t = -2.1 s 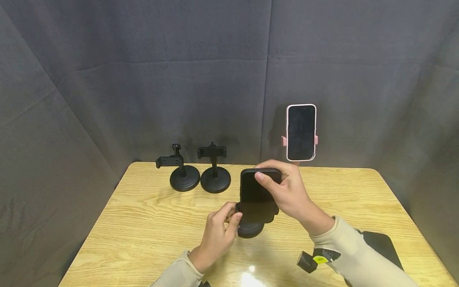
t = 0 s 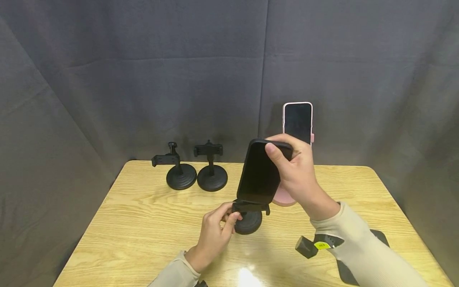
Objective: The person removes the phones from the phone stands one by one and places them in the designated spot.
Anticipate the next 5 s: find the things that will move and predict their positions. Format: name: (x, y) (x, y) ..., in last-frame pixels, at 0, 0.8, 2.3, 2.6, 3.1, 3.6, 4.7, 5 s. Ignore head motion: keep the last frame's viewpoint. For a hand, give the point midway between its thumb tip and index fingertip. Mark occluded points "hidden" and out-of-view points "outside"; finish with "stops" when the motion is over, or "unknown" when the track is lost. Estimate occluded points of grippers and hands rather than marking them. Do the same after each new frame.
black smartphone: (263, 172) (276, 172) (297, 187) (299, 190) (299, 196) (301, 203) (300, 208) (300, 209)
right hand: (263, 146) (276, 143) (295, 157) (297, 161) (296, 168) (298, 174) (295, 181) (296, 181)

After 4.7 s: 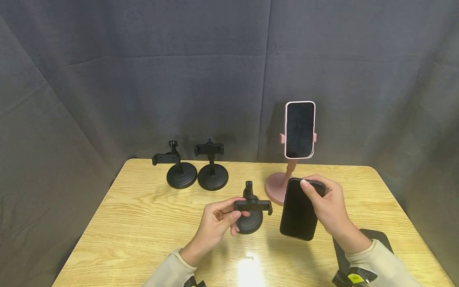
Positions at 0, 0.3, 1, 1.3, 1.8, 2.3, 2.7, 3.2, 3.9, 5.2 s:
black smartphone: (302, 209) (302, 210) (305, 213) (306, 214) (309, 221) (314, 226) (316, 230) (321, 235) (325, 242) (324, 248)
black phone stand with round base: (250, 212) (249, 211) (247, 208) (247, 202) (247, 191) (247, 183) (247, 177) (249, 173) stops
left hand: (244, 201) (243, 200) (241, 192) (240, 186) (240, 175) (240, 166) (242, 161) (244, 157) stops
right hand: (297, 181) (298, 182) (300, 184) (300, 186) (302, 191) (306, 196) (308, 198) (312, 203) (313, 209) (311, 214)

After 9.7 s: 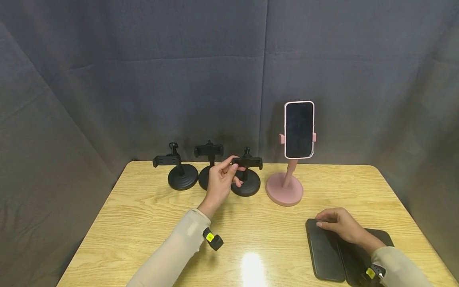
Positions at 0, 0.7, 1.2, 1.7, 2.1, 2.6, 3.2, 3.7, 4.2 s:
left hand: (240, 159) (240, 159) (240, 158) (240, 159) (239, 159) (239, 159) (239, 159) (234, 160) (227, 167)
right hand: (311, 217) (310, 217) (311, 217) (311, 218) (311, 218) (311, 218) (311, 217) (313, 208) (310, 201)

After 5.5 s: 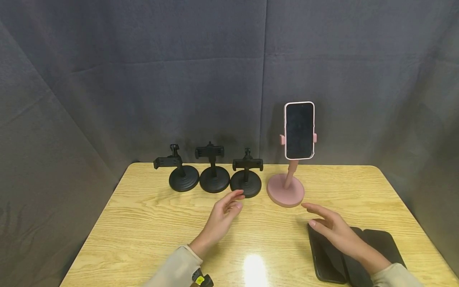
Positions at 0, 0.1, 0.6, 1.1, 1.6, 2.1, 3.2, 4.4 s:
left hand: (243, 193) (245, 193) (261, 191) (275, 183) (280, 173) (283, 161) (281, 140) (284, 138)
right hand: (302, 208) (302, 207) (307, 201) (312, 190) (313, 176) (318, 158) (309, 138) (307, 136)

